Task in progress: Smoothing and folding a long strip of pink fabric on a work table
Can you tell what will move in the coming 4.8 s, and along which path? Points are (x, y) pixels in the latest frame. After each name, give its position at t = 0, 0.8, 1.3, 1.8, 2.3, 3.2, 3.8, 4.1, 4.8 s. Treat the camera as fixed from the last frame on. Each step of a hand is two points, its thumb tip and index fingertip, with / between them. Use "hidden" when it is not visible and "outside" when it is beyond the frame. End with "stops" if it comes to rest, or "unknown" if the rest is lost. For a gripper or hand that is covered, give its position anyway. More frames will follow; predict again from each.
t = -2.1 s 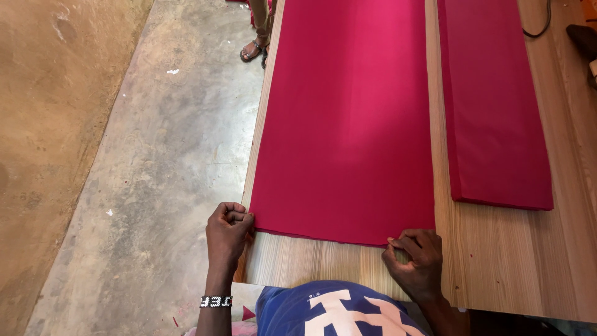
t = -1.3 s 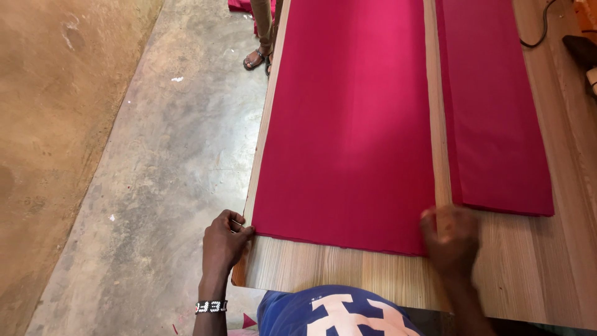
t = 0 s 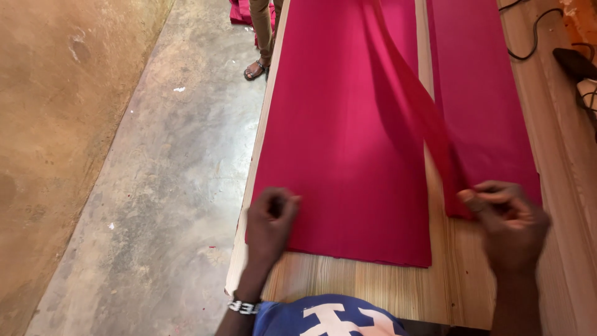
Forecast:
pink fabric panel: (420, 103) (333, 112) (343, 92) (313, 109) (343, 118) (352, 131) (349, 132) stops
left hand: (298, 199)/(292, 202) (337, 166)/(315, 155) (363, 114)/(364, 112) (282, 163)/(293, 132) (277, 204)/(276, 198) (274, 208)/(272, 211) (262, 216)/(258, 222) (262, 219)/(258, 225) (258, 220)/(254, 230)
right hand: (466, 194)/(476, 200) (382, 205)/(399, 207) (385, 147)/(373, 138) (388, 174)/(377, 163) (448, 206)/(440, 206) (442, 242)/(452, 243) (428, 249)/(447, 254) (428, 250)/(447, 255) (423, 249)/(442, 256)

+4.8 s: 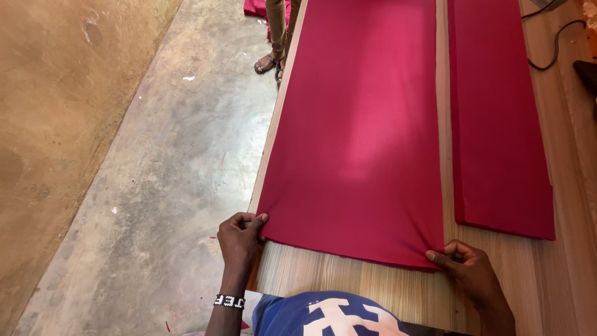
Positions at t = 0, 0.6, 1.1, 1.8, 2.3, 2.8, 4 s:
pink fabric panel: (497, 119) (497, 119) (497, 119) (497, 119) (497, 119) (497, 119) (488, 105)
left hand: (266, 215)/(261, 224) (263, 216)/(259, 226) (261, 223)/(255, 232) (255, 231)/(249, 233) (324, 215)/(308, 187) stops
right hand: (428, 254)/(448, 262) (424, 255)/(442, 265) (421, 262)/(443, 273) (384, 246)/(389, 236) (394, 244)/(390, 225) (453, 200)/(478, 195) (475, 207)/(499, 211)

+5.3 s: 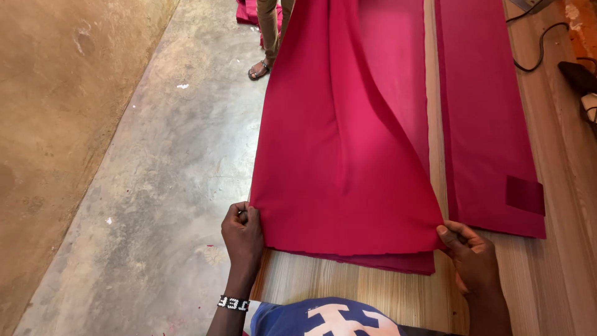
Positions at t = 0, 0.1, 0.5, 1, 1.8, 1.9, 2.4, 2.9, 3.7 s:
pink fabric panel: (331, 140) (339, 135) (353, 132) (355, 133) (351, 138) (351, 138) (352, 142) (350, 143) (352, 137)
left hand: (251, 206)/(256, 216) (255, 208)/(260, 214) (275, 215)/(271, 219) (265, 216)/(264, 225) (252, 225)/(253, 230) stops
right hand: (441, 229)/(442, 222) (445, 230)/(445, 224) (448, 234)/(449, 230) (441, 244)/(442, 243) (428, 256)/(432, 262) (429, 255)/(432, 264) (428, 256)/(430, 265) (426, 258)/(428, 267) (423, 267)/(432, 268)

